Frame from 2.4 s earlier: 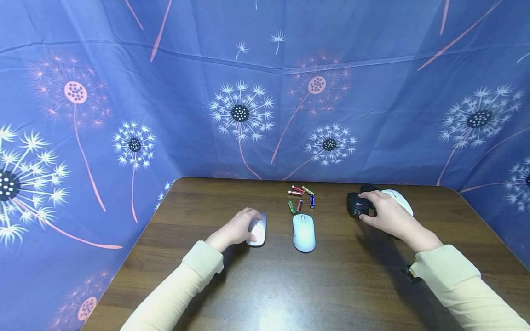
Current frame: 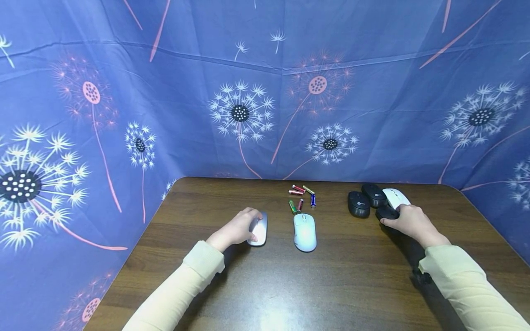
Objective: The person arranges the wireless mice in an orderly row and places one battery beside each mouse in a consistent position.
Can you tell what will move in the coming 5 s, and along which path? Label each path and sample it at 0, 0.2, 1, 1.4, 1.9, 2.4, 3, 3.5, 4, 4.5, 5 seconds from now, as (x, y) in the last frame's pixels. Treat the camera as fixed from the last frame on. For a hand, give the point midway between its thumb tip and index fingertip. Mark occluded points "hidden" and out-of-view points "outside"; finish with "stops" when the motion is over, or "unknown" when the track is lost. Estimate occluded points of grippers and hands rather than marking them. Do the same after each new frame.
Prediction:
black mouse with logo: (391, 220) (392, 219) (390, 216) (382, 214) (370, 216) (357, 221) (350, 229) (348, 233) stops
right hand: (399, 222) (400, 221) (396, 218) (386, 218) (374, 219) (363, 226) (357, 232) (354, 238) stops

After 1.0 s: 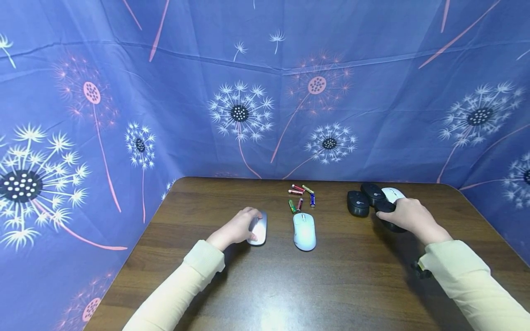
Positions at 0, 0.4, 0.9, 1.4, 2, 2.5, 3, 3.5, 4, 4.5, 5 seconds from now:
black mouse with logo: (389, 215) (381, 214) (369, 215) (357, 221) (349, 228) (347, 233) stops
right hand: (395, 217) (385, 217) (373, 218) (362, 225) (356, 231) (353, 238) (351, 237) (352, 236) (352, 236) (357, 228) (364, 210)

